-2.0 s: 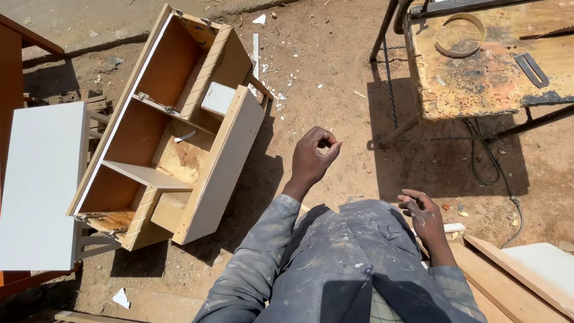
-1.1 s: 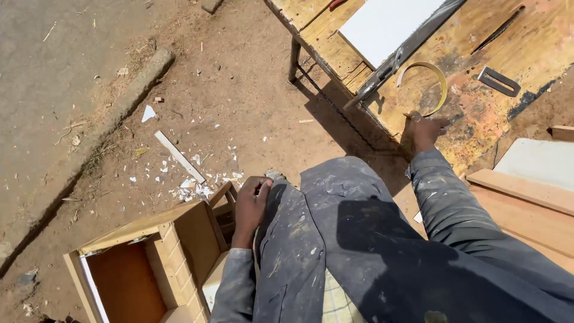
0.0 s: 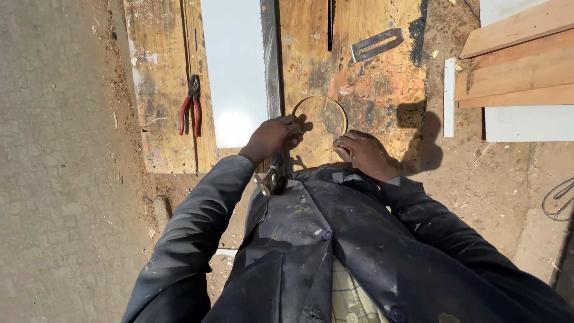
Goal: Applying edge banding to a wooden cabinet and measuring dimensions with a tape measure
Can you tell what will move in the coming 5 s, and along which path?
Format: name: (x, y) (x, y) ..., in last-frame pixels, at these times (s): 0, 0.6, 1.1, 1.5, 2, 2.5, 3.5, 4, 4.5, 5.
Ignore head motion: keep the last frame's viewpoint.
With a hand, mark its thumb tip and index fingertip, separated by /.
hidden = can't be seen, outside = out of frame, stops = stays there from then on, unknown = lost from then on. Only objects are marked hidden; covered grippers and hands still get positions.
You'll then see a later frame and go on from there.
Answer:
yellowish edge banding strip: (328, 99) (331, 97) (341, 120) (337, 123) (337, 121) (336, 121) (339, 101) (349, 101) (353, 160) (337, 161)
left hand: (296, 140)/(300, 134) (302, 129)/(300, 129) (284, 89)/(283, 88) (282, 83)/(290, 85) (278, 92)/(282, 92) (273, 100)/(275, 97) (257, 104)/(258, 101) (279, 167)/(283, 161) (310, 260)/(308, 250) (320, 249)/(318, 240)
right hand: (337, 149)/(335, 146) (349, 147)/(353, 140) (389, 130)/(387, 125) (388, 132)/(389, 128) (388, 127)/(392, 129) (394, 127)/(395, 132) (404, 83)/(402, 67) (414, 47)/(406, 35) (388, 85)/(374, 74) (355, 101)/(341, 91)

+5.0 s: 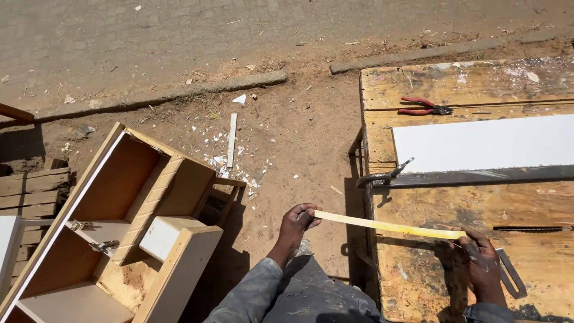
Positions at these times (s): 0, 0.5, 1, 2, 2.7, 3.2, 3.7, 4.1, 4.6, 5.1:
yellowish edge banding strip: (389, 227) (424, 238) (431, 236) (437, 235) (441, 237) (439, 237) (438, 237) (440, 238) (438, 239) (429, 235)
left hand: (313, 210)/(316, 209) (361, 216)/(361, 215) (364, 221)/(366, 218) (369, 222)/(370, 218) (378, 224)/(377, 221) (376, 229)/(376, 222) (375, 226)/(375, 220) stops
right hand: (460, 240)/(462, 228) (498, 260)/(499, 248) (509, 258)/(506, 244) (517, 258)/(522, 248) (528, 264)/(523, 256) (521, 263)/(519, 256) (521, 260)/(523, 256) (524, 262)/(531, 255) (519, 267)/(527, 257) (523, 267)/(523, 259)

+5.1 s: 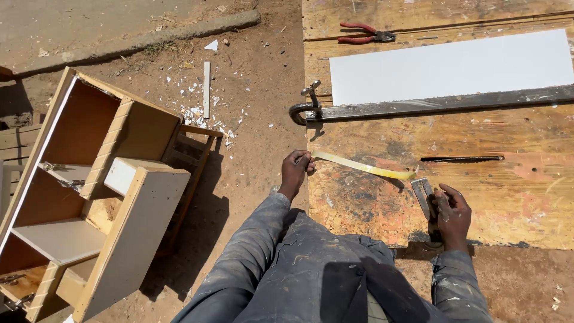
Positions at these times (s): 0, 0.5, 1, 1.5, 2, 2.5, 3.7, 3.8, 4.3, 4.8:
yellowish edge banding strip: (366, 168) (375, 170) (377, 170) (380, 171) (411, 174) (393, 188) (385, 195) (385, 195) (385, 195) hidden
left hand: (308, 154)/(309, 153) (311, 153)/(315, 154) (310, 154)/(317, 156) (310, 155)/(313, 157) (310, 156)/(311, 159) (311, 152)/(301, 162) (283, 168)/(280, 176) (275, 168)/(271, 178) (221, 171)/(231, 175) (147, 187)/(149, 192)
right hand: (438, 192)/(442, 185) (444, 184)/(444, 182) (443, 187)/(442, 186) (441, 187)/(443, 184) (443, 188)/(444, 185) (442, 188)/(443, 186) (472, 192)/(477, 186) (475, 185)/(476, 184) (396, 149)/(389, 141) (207, 133)/(210, 129)

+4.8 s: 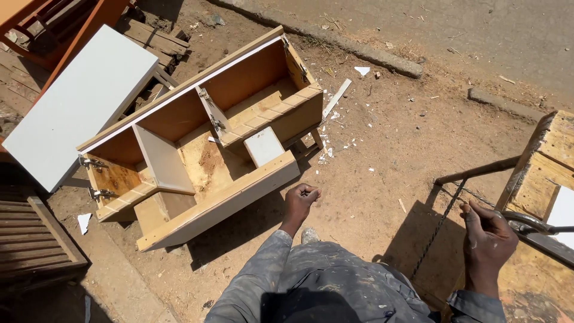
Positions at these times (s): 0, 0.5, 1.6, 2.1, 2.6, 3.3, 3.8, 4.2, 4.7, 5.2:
left hand: (319, 190)/(318, 195) (302, 148)/(303, 156) (299, 74)/(296, 80) (292, 44)/(299, 52) (318, 38)/(321, 42) (322, 45)/(324, 51) (320, 50)/(329, 52) (329, 79)/(341, 87) (339, 81)/(339, 84) (337, 85)/(339, 89)
right hand: (469, 205)/(471, 202) (444, 137)/(444, 145) outside/(368, 2) outside (301, 32)/(301, 40) (299, 67)/(298, 59) (300, 67)/(296, 70) (307, 51)/(308, 51) (296, 52)/(295, 54) (297, 72)/(300, 66)

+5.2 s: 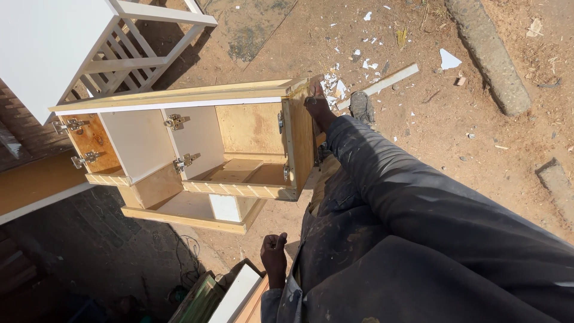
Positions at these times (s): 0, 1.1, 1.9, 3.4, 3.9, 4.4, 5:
left hand: (284, 234)/(281, 244) (287, 243)/(291, 254) (281, 249)/(284, 261) (302, 158)/(292, 152) (310, 99)/(289, 88) (289, 109)/(276, 104) (281, 106)/(268, 105)
right hand: (302, 97)/(317, 78) (322, 78)/(326, 70) (325, 53)/(330, 52) (341, 67)/(344, 60) (400, 87)/(408, 80) (368, 84)/(376, 78) (360, 94)/(366, 87)

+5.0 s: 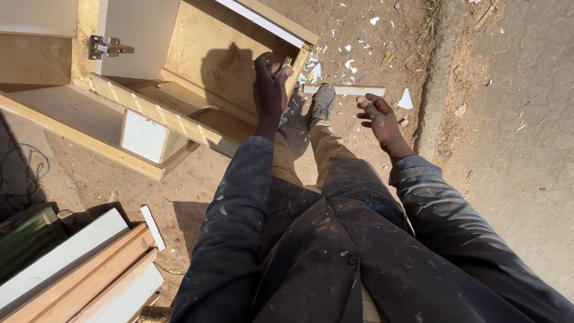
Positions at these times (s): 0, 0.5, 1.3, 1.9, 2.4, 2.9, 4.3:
left hand: (286, 66)/(270, 55) (286, 69)/(270, 59) (274, 95)/(268, 89) (263, 129)/(244, 120) (225, 129)/(224, 125) (207, 180)/(205, 183) (65, 254)/(68, 246)
right hand: (363, 100)/(366, 96) (379, 111)/(382, 107) (403, 114)/(405, 112) (361, 91)/(367, 84) (381, 104)/(388, 99) (296, 132)/(308, 132) (112, 78)/(80, 48)

